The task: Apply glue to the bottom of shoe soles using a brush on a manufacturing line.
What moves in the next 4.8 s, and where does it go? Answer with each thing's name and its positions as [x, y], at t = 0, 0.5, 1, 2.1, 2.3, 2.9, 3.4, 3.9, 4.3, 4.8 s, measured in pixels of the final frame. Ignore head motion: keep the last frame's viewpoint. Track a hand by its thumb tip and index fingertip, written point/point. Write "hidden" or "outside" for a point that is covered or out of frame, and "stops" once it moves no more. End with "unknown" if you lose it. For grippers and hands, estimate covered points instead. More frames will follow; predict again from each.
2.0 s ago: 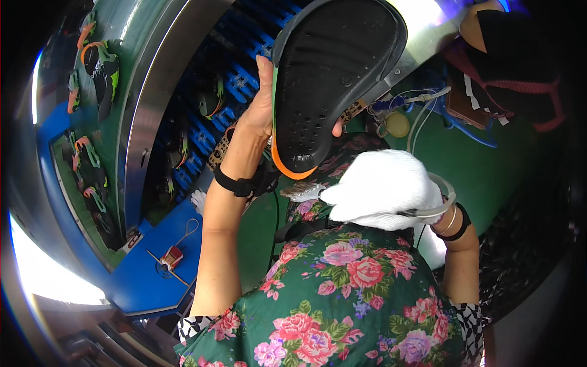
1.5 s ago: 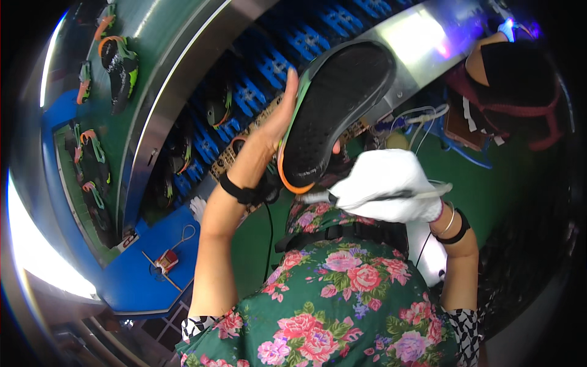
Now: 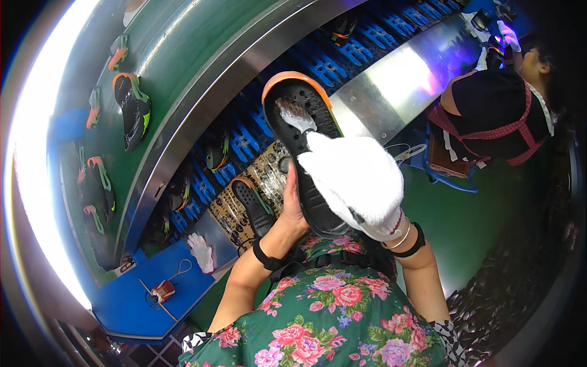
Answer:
black shoe sole with orange and green trim: [301, 151] [309, 136] [298, 124] [266, 125] [269, 126] [277, 124] [307, 119] [330, 133] [330, 141] [314, 150]
glue brush with black handle and tube: [311, 136] [304, 155] [305, 169] [319, 180] [310, 207] [308, 225] [311, 210] [320, 191] [315, 209] [348, 134]
left hand: [284, 161]/[326, 152] [286, 157]/[330, 149] [263, 141]/[325, 121] [242, 133]/[298, 105] [237, 131]/[296, 101] [232, 131]/[307, 107] [255, 115]/[317, 111] [282, 125]/[316, 125] [288, 130]/[315, 133] [284, 142]/[328, 146]
right hand: [325, 182]/[315, 157] [330, 190]/[320, 171] [319, 202]/[306, 183] [329, 219]/[322, 207] [328, 226]/[323, 215] [328, 237]/[322, 228] [330, 235]/[321, 225] [336, 225]/[318, 214] [332, 232]/[319, 225] [360, 146]/[358, 137]

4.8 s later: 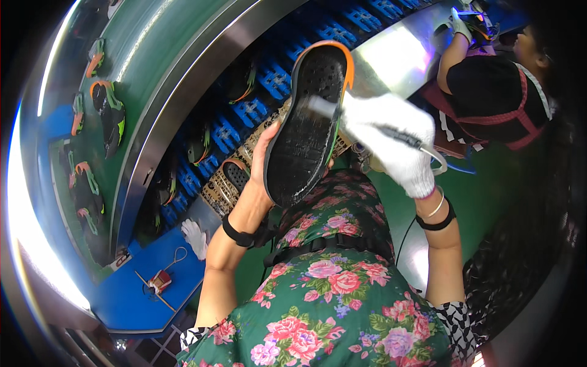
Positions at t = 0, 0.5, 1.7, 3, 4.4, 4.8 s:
black shoe sole with orange and green trim: [307, 128] [303, 125] [272, 109] [286, 154] [227, 177] [262, 176]
glue brush with black handle and tube: [345, 113] [338, 113] [365, 162] [383, 131] [368, 154] [342, 153]
left hand: [276, 121]/[322, 124] [275, 121]/[318, 122] [239, 163]/[276, 144] [275, 230]/[276, 128] [233, 184]/[257, 171] [254, 186]/[271, 174]
right hand: [358, 126]/[356, 116] [349, 139]/[343, 127] [375, 163]/[373, 153] [397, 136]/[398, 123] [383, 150]/[375, 139] [354, 145]/[347, 139]

